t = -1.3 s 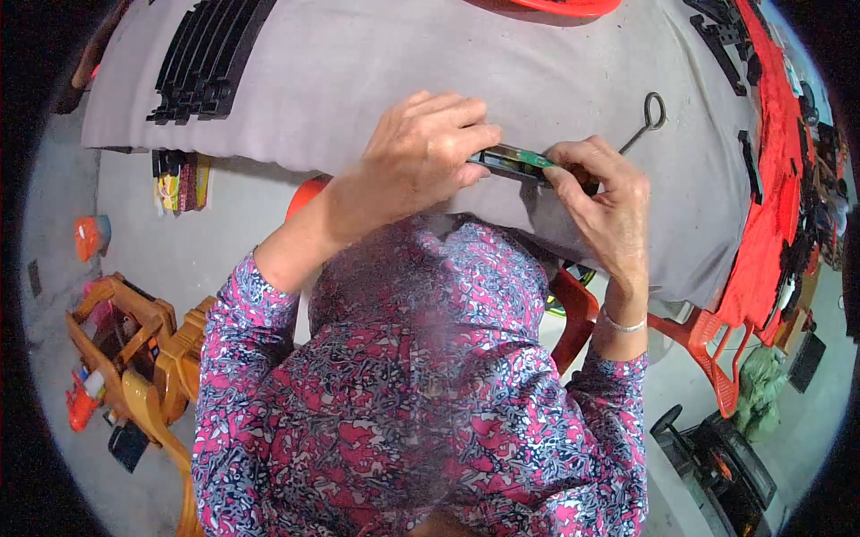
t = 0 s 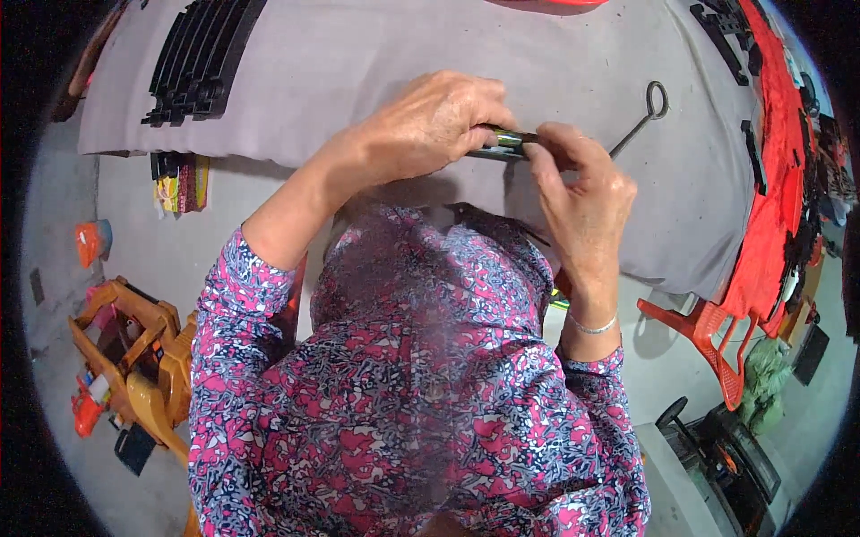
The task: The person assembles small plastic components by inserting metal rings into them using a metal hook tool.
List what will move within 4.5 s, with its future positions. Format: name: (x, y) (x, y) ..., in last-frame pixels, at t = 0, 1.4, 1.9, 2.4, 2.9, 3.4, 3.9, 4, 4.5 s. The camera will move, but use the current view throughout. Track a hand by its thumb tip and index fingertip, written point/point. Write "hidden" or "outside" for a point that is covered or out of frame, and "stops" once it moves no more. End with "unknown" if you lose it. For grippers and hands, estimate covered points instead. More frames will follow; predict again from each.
long black plastic housing: (500, 145) (476, 140) (479, 155) (484, 154) (483, 152) (483, 152) (476, 148) stops
small black plastic strip: hidden hidden hidden outside (513, 95) (545, 106) (515, 146) (511, 146) (507, 146)
small translucent green plastic insert: (508, 138) hidden (505, 148) (507, 146) (499, 147) (499, 147) (488, 143) hidden hidden
left hand: (491, 141)/(509, 125) (450, 156)/(469, 113) (459, 172)/(480, 139) (466, 172)/(485, 140) (488, 110)/(494, 72) (532, 120)/(533, 109) (465, 159)/(485, 113) (466, 162)/(485, 117) (474, 161)/(492, 114)
right hand: (536, 153)/(540, 139) (484, 168)/(485, 157) outside outside (536, 116)/(530, 93) (564, 116)/(567, 107) (542, 141)/(546, 156) (536, 142)/(540, 157) (534, 147)/(536, 160)

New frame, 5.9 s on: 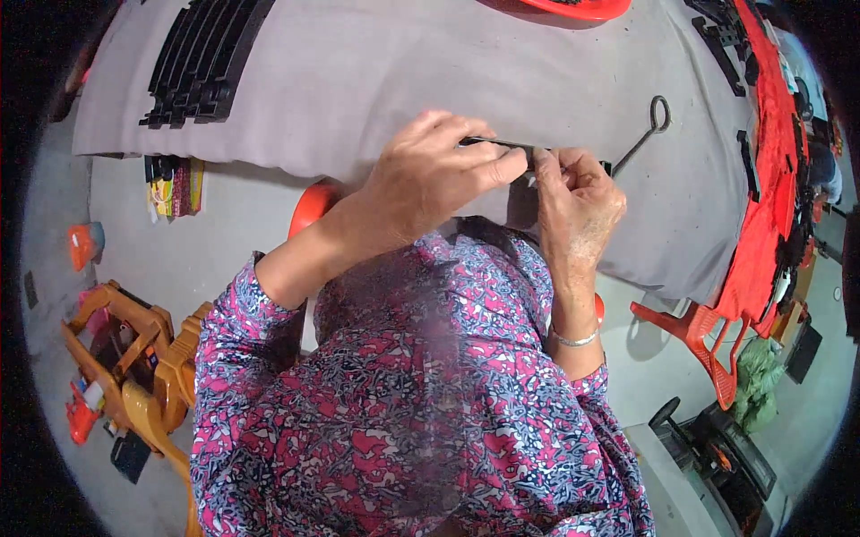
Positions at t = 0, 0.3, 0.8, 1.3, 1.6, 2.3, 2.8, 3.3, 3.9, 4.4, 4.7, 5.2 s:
long black plastic housing: (500, 152) (509, 154) (514, 153) (528, 154) (525, 153) stops
metal hook tool with loop handle: (641, 141) (641, 141) (641, 141) (641, 141) (634, 141) (619, 150) (615, 149) (636, 149) (645, 168) (647, 174) (648, 159) (638, 168)
left hand: (483, 179)/(511, 159) (484, 190)/(521, 168) (484, 188)/(525, 163) (501, 195)/(538, 169) (503, 187)/(537, 168) (505, 183)/(537, 167) (501, 183)/(538, 166) (507, 183)/(539, 166) (500, 194)/(540, 173) (508, 198)/(542, 174) (507, 202)/(538, 181) (512, 204)/(537, 182)
right hand: (545, 155)/(548, 164) (546, 168)/(548, 165) (536, 182)/(551, 155) (634, 154)/(645, 142) (642, 118)/(663, 116) (628, 122)/(629, 120) (601, 129)/(611, 130) (636, 111)/(630, 105) (738, 148)/(687, 167) (732, 167)/(679, 189) (731, 156)/(684, 184) (653, 196)/(583, 184)

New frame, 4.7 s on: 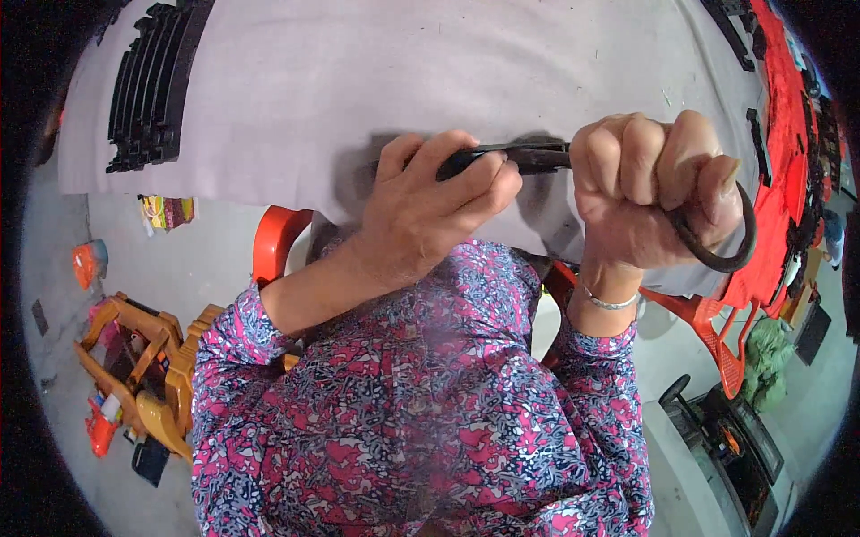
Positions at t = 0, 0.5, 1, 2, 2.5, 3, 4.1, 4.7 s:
long black plastic housing: (481, 160) (480, 163) (478, 160) (477, 157) (477, 162) (463, 169) (468, 162) (472, 160)
metal hook tool with loop handle: (621, 185) (599, 206) (614, 201) (613, 169) (608, 163) (581, 156) (575, 151) (570, 157)
left hand: (476, 207)/(508, 183) (482, 209)/(508, 184) (483, 199)/(509, 179) (474, 187)/(514, 166) (453, 188)/(515, 157) (421, 194)/(441, 167) (423, 191)/(456, 168) (422, 179)/(453, 168)
right hand: (746, 176)/(678, 201) (625, 239)/(544, 204) (638, 187)/(584, 198) (677, 127)/(629, 167) (699, 140)/(642, 169) (669, 124)/(617, 161) (648, 110)/(611, 155) (647, 108)/(607, 152)

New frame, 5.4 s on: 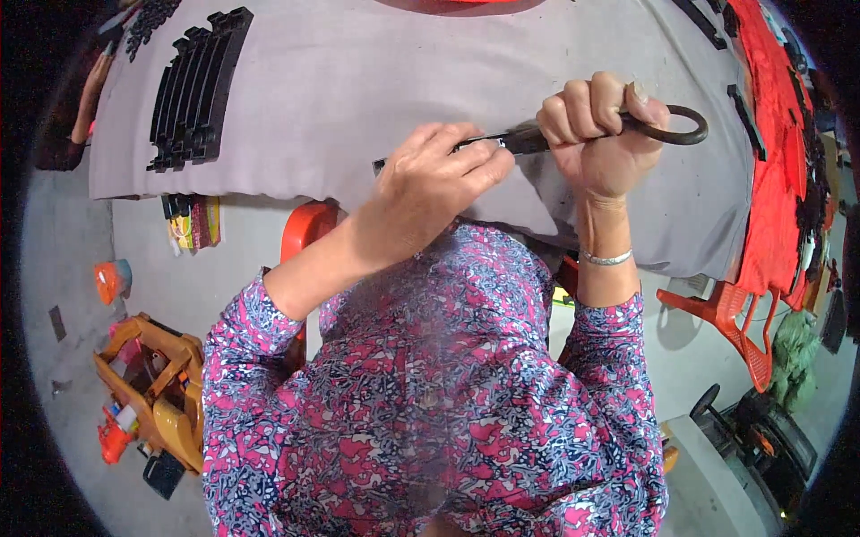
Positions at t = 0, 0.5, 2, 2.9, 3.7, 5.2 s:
metal hook tool with loop handle: (585, 124) (581, 129) (573, 114) (586, 130) (531, 116) (476, 106)
left hand: (480, 179)/(499, 160) (485, 185)/(514, 157) (486, 191)/(509, 168) (486, 190)/(511, 168) (492, 195)/(500, 180) (489, 186)/(509, 158)
right hand: (647, 86)/(613, 131) (630, 95)/(608, 137) (622, 50)/(597, 112) (634, 90)/(617, 144) (489, 115)/(512, 121) (459, 92)/(474, 113)

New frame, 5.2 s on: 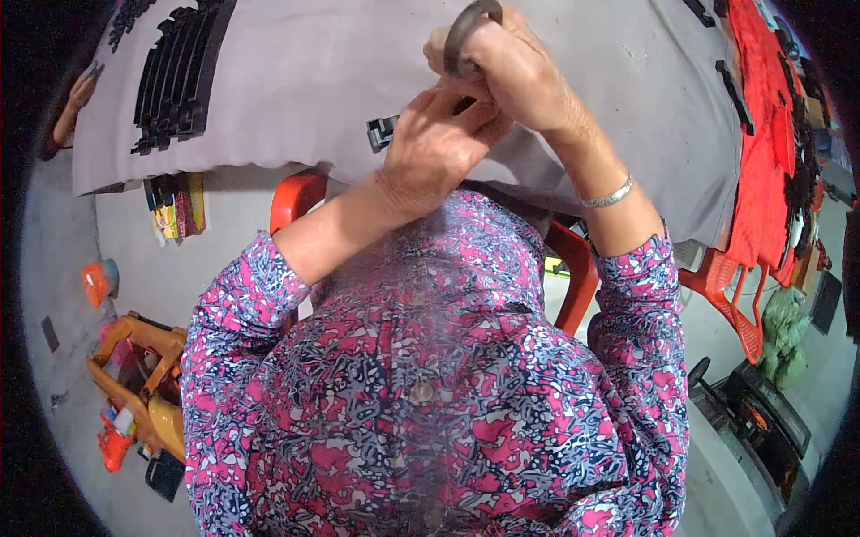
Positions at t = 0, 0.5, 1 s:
metal hook tool with loop handle: (470, 64) (578, 74) (573, 79)
right hand: (454, 50)/(468, 72) (624, 33)/(604, 78) (628, 35)/(602, 83)

